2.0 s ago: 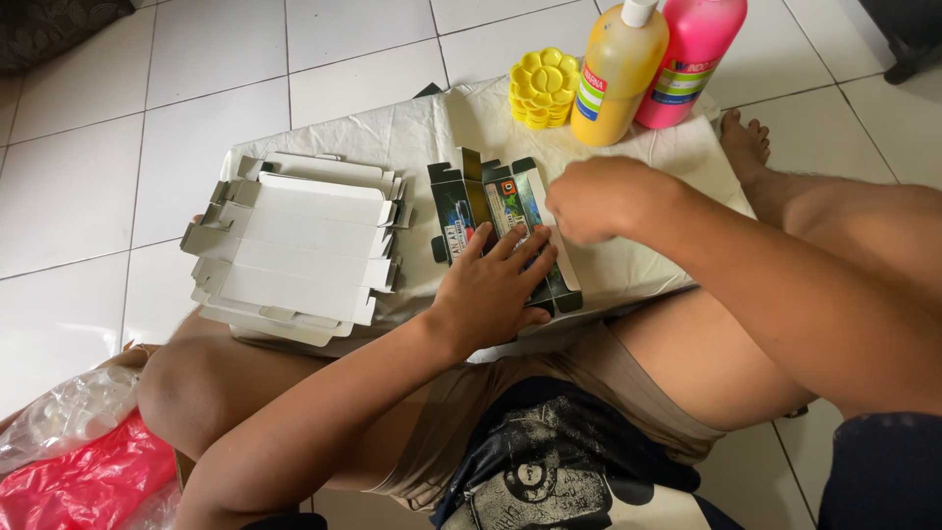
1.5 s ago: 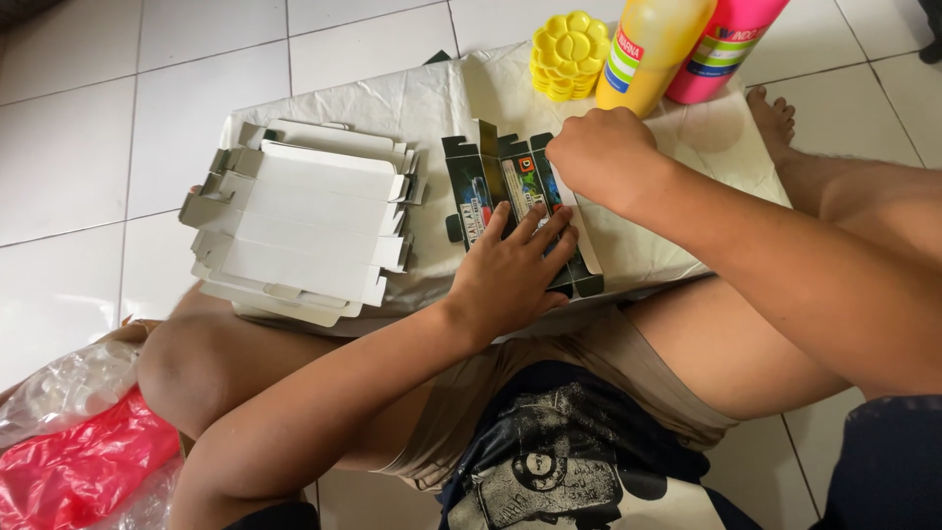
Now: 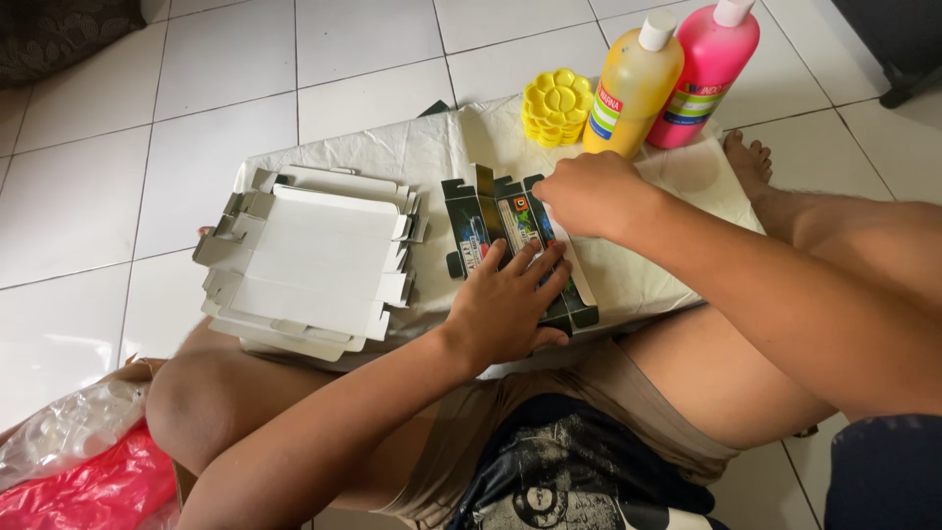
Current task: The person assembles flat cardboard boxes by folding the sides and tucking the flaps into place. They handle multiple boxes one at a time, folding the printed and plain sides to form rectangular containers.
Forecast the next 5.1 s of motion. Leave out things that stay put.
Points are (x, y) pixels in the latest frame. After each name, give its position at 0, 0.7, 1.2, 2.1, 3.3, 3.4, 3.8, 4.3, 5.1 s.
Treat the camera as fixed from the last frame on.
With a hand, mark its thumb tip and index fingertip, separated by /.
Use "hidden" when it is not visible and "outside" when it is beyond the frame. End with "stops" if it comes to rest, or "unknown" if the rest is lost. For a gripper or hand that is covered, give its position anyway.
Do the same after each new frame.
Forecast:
right hand: (554, 206)/(553, 199) (562, 207)/(556, 214) (553, 206)/(553, 204) (548, 207)/(554, 203) (566, 222)/(578, 226) (567, 228)/(578, 233) (579, 261)/(596, 270) (568, 209)/(582, 196) (562, 225)/(578, 235)

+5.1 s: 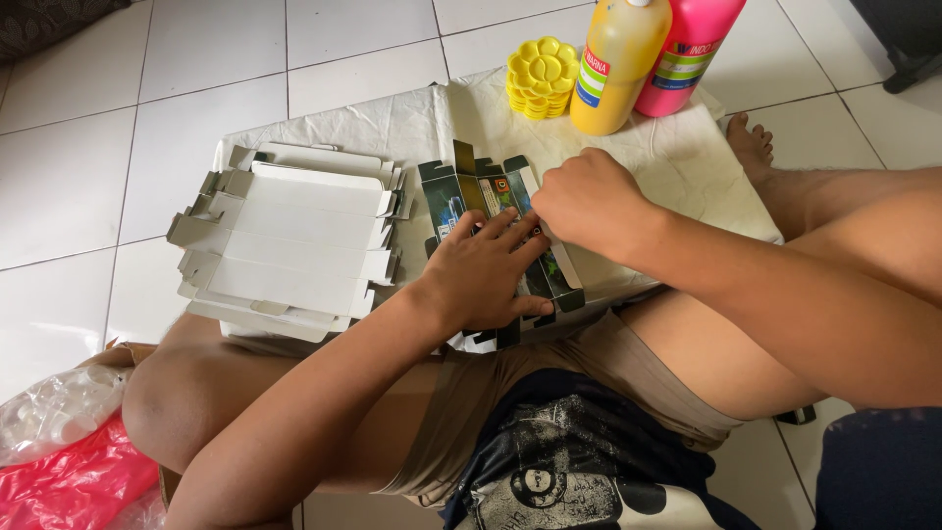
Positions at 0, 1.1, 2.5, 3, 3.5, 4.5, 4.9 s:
dark printed cardboard box blank with white inside: (500, 241) (500, 240) (500, 239) (501, 238) (502, 239) (526, 196) (524, 196)
left hand: (558, 311)/(542, 242) (559, 311)/(545, 238) (560, 309)/(545, 241) (558, 311)/(545, 240) (560, 308)/(552, 251) (500, 253)/(500, 240) (489, 246)/(494, 235)
right hand: (549, 202)/(566, 213) (580, 260)/(600, 268) (536, 180)/(552, 179) (573, 252)/(590, 257) (589, 223)/(543, 212) (574, 249)/(587, 242) (576, 245)/(577, 235)

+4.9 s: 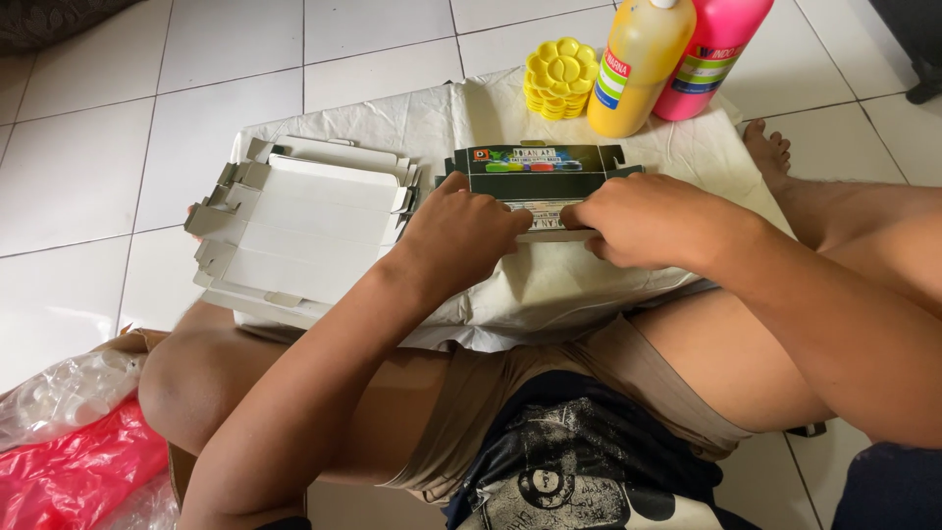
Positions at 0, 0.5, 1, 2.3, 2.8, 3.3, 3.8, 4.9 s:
dark printed cardboard box blank with white inside: (540, 196) (543, 202) (538, 203) (535, 205) (538, 215) (547, 222) (553, 246) (552, 247)
left hand: (503, 245)/(509, 235) (507, 241)/(511, 229) (512, 229)/(522, 230) (538, 272)/(540, 247) (571, 309)/(550, 264) (578, 303)/(545, 251) (577, 294)/(540, 246) (577, 318)/(570, 242)
right hand: (592, 247)/(592, 236) (597, 239)/(602, 235) (579, 235)/(579, 215) (576, 237)/(577, 213) (576, 235)/(576, 216) (561, 233)/(573, 204) (567, 225)/(561, 200) (576, 186)/(572, 164)

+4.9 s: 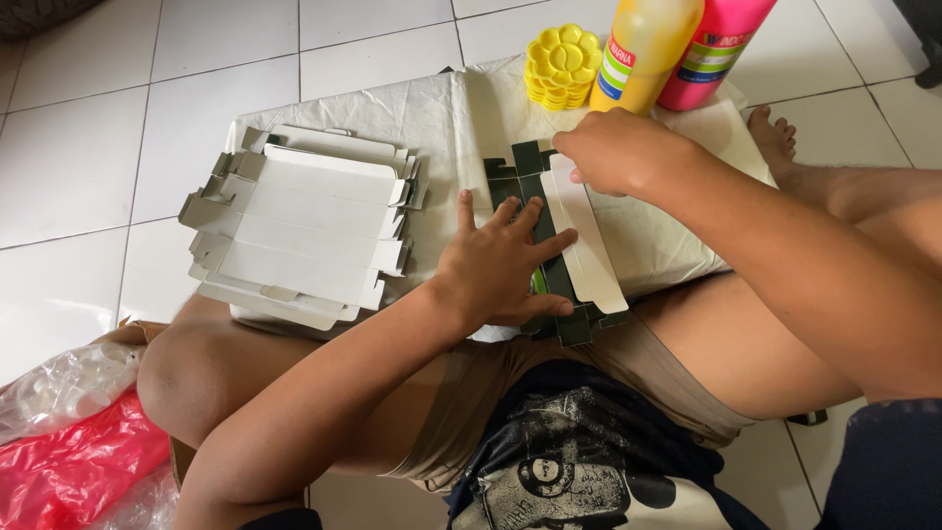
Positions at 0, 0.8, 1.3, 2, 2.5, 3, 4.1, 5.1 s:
dark printed cardboard box blank with white inside: (553, 240) (551, 234) (551, 232) (549, 230) (565, 251) (560, 217) (573, 187) (576, 246)
left hand: (578, 313)/(571, 235) (582, 284)/(567, 222) (582, 285)/(567, 222) (583, 290)/(567, 223) (575, 315)/(568, 236) (584, 290)/(533, 229) (513, 239)/(554, 152) (590, 333)/(578, 306)
right hand: (579, 178)/(575, 155) (576, 164)/(587, 155) (591, 196)/(606, 203) (606, 270)/(626, 267) (623, 241)/(588, 209) (619, 240)/(628, 217) (604, 189)/(599, 159) (574, 269)/(581, 237)

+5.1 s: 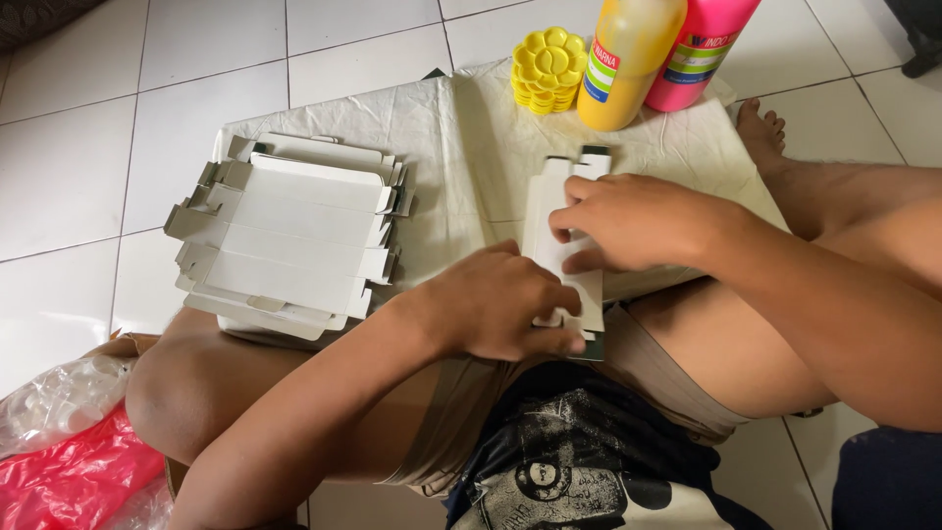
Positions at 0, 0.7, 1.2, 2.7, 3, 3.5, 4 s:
dark printed cardboard box blank with white inside: (565, 250) (539, 243) (539, 245) (532, 230) stops
left hand: (580, 339)/(569, 311) (555, 282)/(551, 208) (557, 286)/(535, 213) (549, 262)/(543, 204) (541, 260)/(542, 205) stops
right hand: (564, 273)/(571, 240) (563, 185)/(556, 180) (538, 169)/(550, 152) (570, 179)/(588, 173) (542, 147)/(555, 153) (561, 193)/(577, 208) (590, 261)/(604, 270)

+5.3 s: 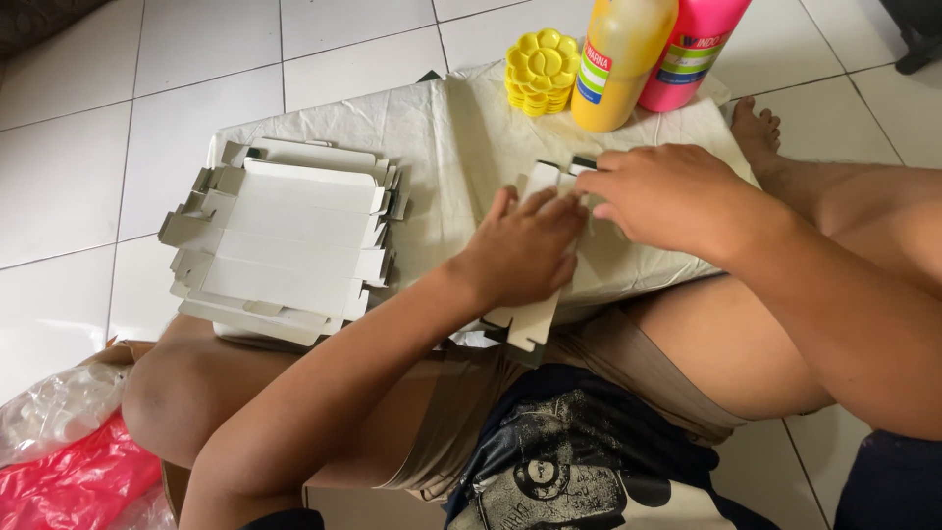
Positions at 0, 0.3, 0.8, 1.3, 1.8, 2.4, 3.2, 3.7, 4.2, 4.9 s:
dark printed cardboard box blank with white inside: (542, 253) (543, 268) (541, 262) (564, 241) (565, 203) (562, 195) (559, 177) (570, 175) (572, 193) (566, 177)
left hand: (574, 254)/(583, 212) (570, 288)/(599, 255) (562, 299)/(524, 224) (525, 271)/(523, 212) (513, 216)/(532, 195) (480, 205)/(534, 139) (504, 214)/(524, 92) (491, 157)/(573, 137) (509, 226)/(551, 189) (535, 255)/(549, 224)
right hand: (600, 221)/(597, 203) (611, 234)/(550, 202) (598, 257)/(564, 204) (629, 231)/(621, 183) (623, 231)/(629, 208) (602, 207)/(592, 189) (613, 177)/(596, 149) (615, 180)/(606, 161) (592, 197)/(563, 156) (587, 214)/(568, 166)

